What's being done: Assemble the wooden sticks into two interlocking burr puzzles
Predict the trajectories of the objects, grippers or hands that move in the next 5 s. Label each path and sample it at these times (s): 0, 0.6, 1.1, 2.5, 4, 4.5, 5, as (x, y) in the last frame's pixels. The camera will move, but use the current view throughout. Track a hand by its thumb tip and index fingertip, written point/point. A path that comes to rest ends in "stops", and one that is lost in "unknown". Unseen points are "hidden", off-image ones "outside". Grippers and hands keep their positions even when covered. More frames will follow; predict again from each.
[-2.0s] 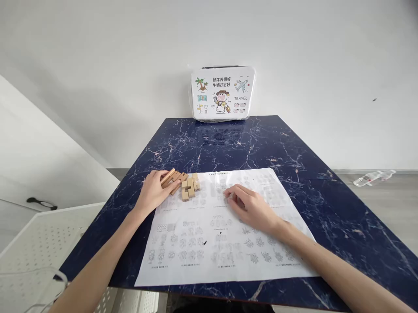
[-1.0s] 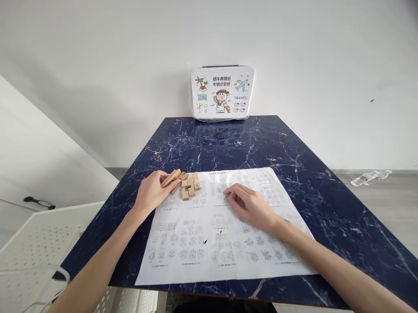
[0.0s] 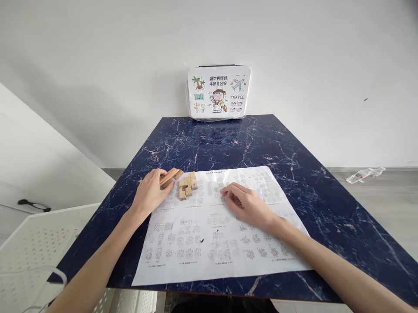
flat slotted brown wooden piece: (167, 176) (166, 172) (165, 169) (213, 179) (222, 185) (220, 187) (216, 187)
notched brown wooden piece: (171, 178) (170, 172) (170, 170) (239, 184) (228, 190) (227, 188) (224, 185)
flat slotted brown wooden piece: (176, 177) (174, 172) (176, 172) (224, 203) stops
left hand: (173, 182)/(167, 178) (168, 177)/(165, 174) (170, 174)/(165, 169) (217, 182)/(219, 176) (224, 196)/(229, 173) (219, 182)/(228, 179) (217, 182)/(226, 180)
right hand: (229, 198)/(222, 197) (228, 198)/(222, 197) (228, 196)/(222, 196) (239, 175)/(238, 185) (227, 190)/(226, 200) (231, 186)/(228, 199) (231, 188)/(222, 190)

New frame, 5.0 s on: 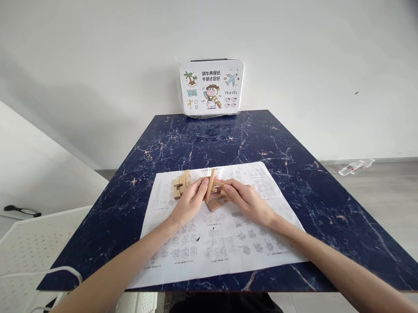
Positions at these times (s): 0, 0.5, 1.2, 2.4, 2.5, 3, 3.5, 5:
flat slotted brown wooden piece: (210, 185) (210, 187) (208, 186) (215, 191) (215, 192) (217, 191) (231, 172) (220, 166)
notched brown wooden piece: (219, 183) (218, 187) (219, 187) (205, 187) (204, 187) (210, 190) (222, 166) (225, 189)
flat slotted brown wooden piece: (217, 202) (217, 202) (217, 202) (217, 202) (217, 202) (217, 202) (222, 198) (221, 181)
left hand: (211, 180)/(220, 178) (213, 182)/(225, 185) (207, 180)/(208, 184) (214, 183)/(211, 188) (215, 184)/(212, 189) (209, 178)/(211, 183) (222, 201)/(218, 196) (210, 183)/(215, 184)
right hand: (225, 186)/(216, 188) (225, 186)/(218, 192) (225, 184)/(225, 195) (221, 187)/(223, 200) (222, 188)/(223, 201) (222, 186)/(222, 199) (237, 170)/(240, 184) (228, 184)/(226, 189)

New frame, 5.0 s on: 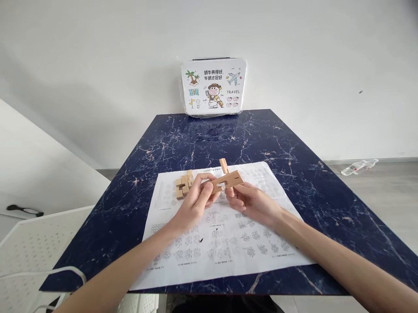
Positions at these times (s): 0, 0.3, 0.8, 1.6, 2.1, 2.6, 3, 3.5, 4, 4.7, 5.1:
flat slotted brown wooden piece: (224, 166) (224, 166) (224, 167) (219, 172) (219, 172) (223, 168) (256, 155) (267, 161) stops
notched brown wooden piece: (229, 190) (230, 190) (228, 191) (226, 193) (227, 194) (227, 186) (259, 161) (263, 160) stops
flat slotted brown wooden piece: (226, 182) (226, 181) (225, 182) (229, 185) (228, 183) (227, 176) (264, 157) (270, 162) stops
pale notched wooden block: hidden hidden hidden hidden hidden hidden hidden hidden (203, 200) (203, 192) (204, 180)
pale notched wooden block: hidden hidden hidden hidden hidden hidden hidden (198, 185) (216, 189) (221, 192) (229, 181)
left hand: (214, 183)/(218, 184) (213, 182)/(217, 183) (212, 180)/(216, 184) (216, 183)/(217, 182) (217, 183)/(220, 182) (211, 178)/(215, 179) (192, 169)/(192, 168) (196, 169)/(202, 173) (212, 226)/(214, 177) (212, 209)/(206, 184) (212, 194)/(209, 171)
right hand: (231, 184)/(230, 190) (231, 184)/(228, 189) (230, 186)/(229, 192) (228, 191)/(225, 203) (228, 189)/(231, 205) (231, 186)/(236, 200) (255, 159)/(258, 165) (249, 164)/(250, 171) (222, 203)/(216, 180) (221, 203)/(217, 182) (224, 192)/(227, 174)

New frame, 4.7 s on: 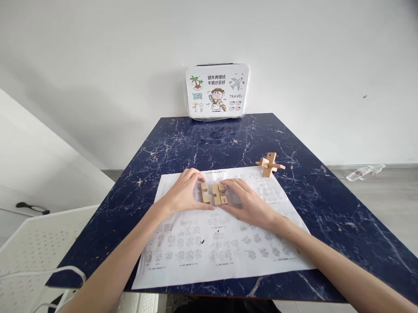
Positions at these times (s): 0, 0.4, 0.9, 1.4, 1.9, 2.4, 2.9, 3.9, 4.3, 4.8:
pale notched wooden block: (205, 193) (207, 181) (217, 178) (213, 182) (205, 179) (209, 179) (219, 184) (222, 186) stops
pale notched wooden block: (223, 194) (231, 183) (233, 182) (230, 174) (229, 176) (228, 177) (222, 190) stops
left hand: (214, 210)/(208, 185) (214, 195)/(211, 172) (214, 183)/(220, 176) (214, 180)/(212, 187) (210, 175)/(213, 176) (217, 184)/(219, 175) (224, 197)/(227, 180) (227, 202)/(227, 182) stops
right hand: (223, 204)/(219, 184) (226, 194)/(229, 176) (238, 175)/(243, 190) (238, 175)/(234, 183) (236, 176)/(233, 184) (235, 179)/(231, 182) (228, 192)/(225, 188) (227, 194)/(229, 194) stops

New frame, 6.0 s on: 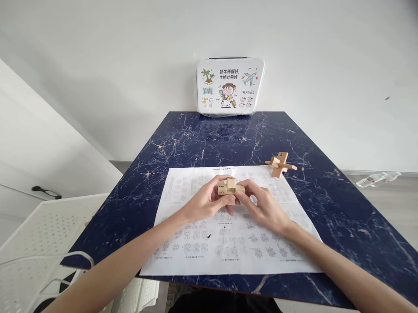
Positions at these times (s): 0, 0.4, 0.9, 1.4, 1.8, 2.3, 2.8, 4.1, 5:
pale notched wooden block: (231, 185) (231, 185) (231, 186) (233, 188) (238, 184) (219, 167) stops
pale notched wooden block: (226, 192) (226, 192) (226, 192) (226, 192) (226, 192) (226, 192) (225, 192) (232, 185) (225, 177)
pale notched wooden block: (231, 190) (231, 191) (230, 191) (231, 197) (237, 192) (235, 183) (236, 175) (237, 180) (228, 187)
left hand: (237, 198)/(237, 181) (237, 199)/(237, 182) (239, 201)/(239, 180) (235, 205)/(242, 187) (228, 191)/(234, 183) (211, 174)/(210, 171) (220, 190)/(226, 189) (230, 176)/(230, 190) (238, 195)/(236, 182)
right hand: (236, 193)/(237, 197) (237, 190)/(237, 197) (239, 189)/(237, 198) (239, 191)/(238, 202) (244, 186)/(257, 207) (244, 183)/(248, 197) (247, 176)/(251, 190) (247, 181)/(239, 189) (238, 187)/(236, 195)

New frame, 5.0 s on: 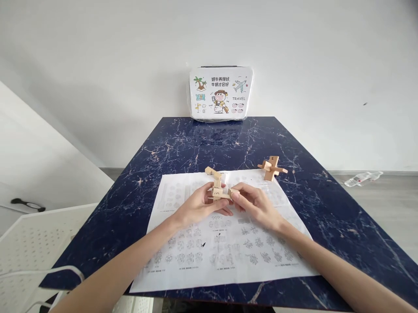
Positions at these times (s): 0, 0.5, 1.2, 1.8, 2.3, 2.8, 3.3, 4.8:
pale notched wooden block: (213, 173) (213, 173) (213, 173) (213, 173) (213, 173) (213, 173) (213, 175) (220, 182)
pale notched wooden block: (217, 184) (223, 190) (228, 189) (229, 196) (201, 165) (194, 165) (200, 164) (215, 173)
pale notched wooden block: (221, 194) (222, 197) (225, 195) (227, 188) (203, 166) (198, 166) (203, 167) (216, 177)
left hand: (231, 202)/(229, 188) (235, 211)/(230, 184) (235, 206)/(238, 193) (237, 214)/(232, 180) (211, 176)/(204, 164) (207, 173)/(199, 163) (213, 179)/(203, 164) (221, 191)/(216, 170)
right hand: (231, 194)/(230, 201) (227, 197)/(229, 204) (231, 194)/(234, 203) (235, 187)/(241, 202) (234, 186)/(233, 195) (227, 194)/(219, 181) (223, 188)/(216, 184) (225, 180)/(225, 185)

